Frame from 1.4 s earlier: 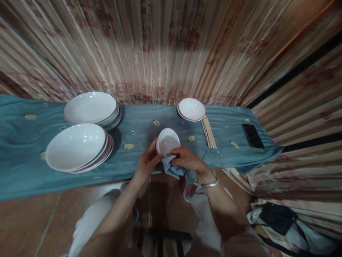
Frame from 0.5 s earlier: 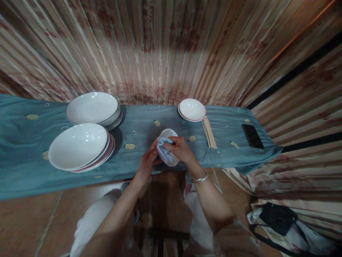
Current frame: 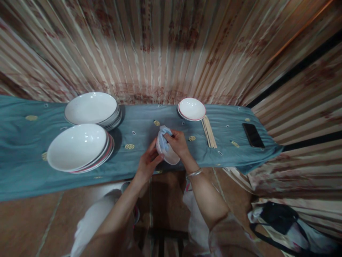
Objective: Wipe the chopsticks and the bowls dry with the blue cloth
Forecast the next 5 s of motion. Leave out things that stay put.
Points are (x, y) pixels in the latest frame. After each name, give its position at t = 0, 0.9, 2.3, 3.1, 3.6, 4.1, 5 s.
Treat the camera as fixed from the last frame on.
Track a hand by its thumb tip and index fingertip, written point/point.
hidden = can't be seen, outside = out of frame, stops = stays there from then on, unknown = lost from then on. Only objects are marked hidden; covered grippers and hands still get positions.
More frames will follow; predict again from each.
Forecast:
small white bowl with red flower pattern: (169, 148) (168, 146) (163, 143) (163, 142) (162, 143) (154, 140) (143, 137)
light blue cloth: (164, 138) (165, 141) (182, 141) (193, 134) (172, 138) (158, 131) hidden
left hand: (165, 154)/(159, 139) (165, 155)/(158, 139) (161, 153)/(163, 154) (169, 157)/(172, 156) (160, 146)/(162, 148) (155, 145)/(157, 144) (135, 138)/(141, 136)
right hand: (163, 133)/(162, 137) (167, 144)/(163, 142) (182, 135)/(181, 139) (196, 130)/(193, 128) (173, 143)/(172, 130) (159, 145)/(153, 128) unknown

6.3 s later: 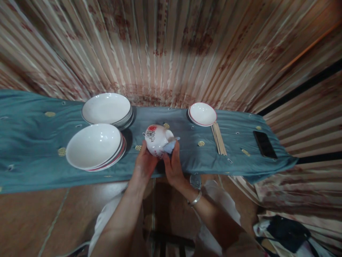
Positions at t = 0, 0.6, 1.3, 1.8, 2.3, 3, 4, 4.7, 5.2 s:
small white bowl with red flower pattern: (158, 141) (156, 139) (161, 136) (164, 139) (164, 143) (167, 143) (168, 142) (160, 141) (157, 142)
light blue cloth: (170, 146) (162, 150) (159, 140) (161, 135) (163, 135) (170, 129) (179, 134) (175, 144) (172, 147)
left hand: (146, 137)/(155, 133) (146, 141)/(153, 135) (150, 141)/(155, 139) (151, 140)/(160, 136) (157, 140)/(163, 138) (161, 143)/(163, 139) (159, 142)/(163, 141) (148, 141)/(154, 134) (144, 141)/(150, 134)
right hand: (164, 154)/(175, 140) (157, 165)/(160, 148) (156, 156)/(151, 144) (159, 148)/(153, 137) (166, 143)/(161, 131) (176, 134)/(169, 125) (179, 130)/(173, 128) (177, 138)/(172, 135) (172, 146)/(171, 139)

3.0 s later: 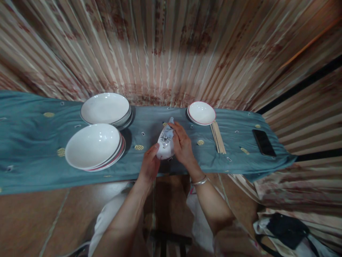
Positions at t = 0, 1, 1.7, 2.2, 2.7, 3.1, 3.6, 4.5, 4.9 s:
small white bowl with red flower pattern: (166, 143) (167, 141) (160, 141) (156, 142) (156, 141) (156, 140) (156, 139) (162, 136) (164, 137)
light blue cloth: (169, 128) (178, 134) (175, 143) (171, 147) (168, 151) (164, 154) (162, 155) (158, 142) (159, 138)
left hand: (160, 143)/(163, 139) (158, 142)/(162, 140) (147, 141)/(153, 133) (143, 141)/(149, 134) (143, 140)/(150, 132) (143, 139)/(150, 131) (143, 140)/(150, 132) (145, 140)/(154, 136) (149, 141)/(157, 137)
right hand: (175, 134)/(168, 125) (178, 129)/(172, 128) (177, 137)/(171, 134) (171, 145)/(171, 138) (163, 159)/(171, 145) (159, 167)/(167, 150) (156, 174)/(160, 154) (157, 160)/(150, 147) (158, 153)/(151, 140)

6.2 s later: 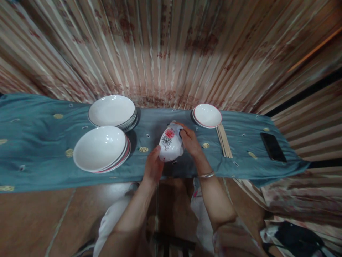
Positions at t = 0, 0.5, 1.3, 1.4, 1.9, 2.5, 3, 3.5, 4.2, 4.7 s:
small white bowl with red flower pattern: (171, 143) (171, 143) (166, 145) (165, 145) (161, 143) (161, 143) (161, 142) (164, 140) stops
light blue cloth: (177, 128) (179, 136) (182, 146) (181, 146) (175, 153) (170, 157) (166, 154) (160, 147) (162, 141) (171, 136)
left hand: (162, 144)/(167, 141) (159, 143)/(166, 141) (153, 143)/(158, 137) (152, 143)/(157, 137) (149, 142)/(154, 136) (148, 142)/(155, 134) (148, 143)/(154, 135) (152, 145)/(157, 138) (154, 145)/(157, 137) (157, 143)/(163, 136)

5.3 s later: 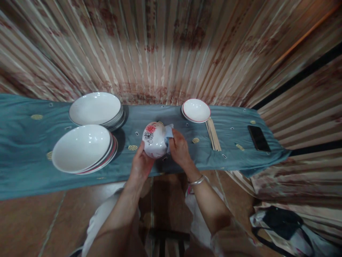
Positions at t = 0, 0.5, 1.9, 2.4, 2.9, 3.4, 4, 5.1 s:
light blue cloth: (169, 134) (169, 137) (168, 138) (170, 144) (168, 144) (168, 140) (169, 145) (169, 139)
right hand: (171, 137)/(167, 128) (172, 145)/(168, 133) (171, 146)/(166, 134) (173, 148)/(167, 142) (171, 150)/(164, 142) (171, 147)/(167, 136) (172, 149)/(167, 143) (173, 146)/(167, 135)

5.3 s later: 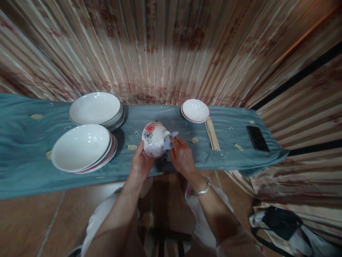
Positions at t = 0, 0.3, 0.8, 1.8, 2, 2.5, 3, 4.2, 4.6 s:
small white bowl with red flower pattern: (155, 139) (158, 140) (169, 140) (171, 142) (171, 143) (183, 131) (198, 111) (196, 108) (195, 108)
light blue cloth: (169, 143) (171, 150) (178, 156) (191, 160) (191, 162) (200, 152) (205, 133) (196, 130) (195, 131)
left hand: (143, 139)/(150, 131) (145, 138)/(153, 132) (170, 151)/(168, 146) (173, 157)/(180, 156) (173, 157)/(180, 157) (175, 147)/(164, 131) (184, 118)/(183, 108) unknown
right hand: (172, 147)/(168, 139) (175, 149)/(171, 146) (181, 150)/(176, 150) (185, 147)/(190, 155) (185, 149)/(190, 157) (199, 139)/(201, 147) (210, 122)/(209, 130) (203, 118)/(199, 124) (200, 120)/(195, 123)

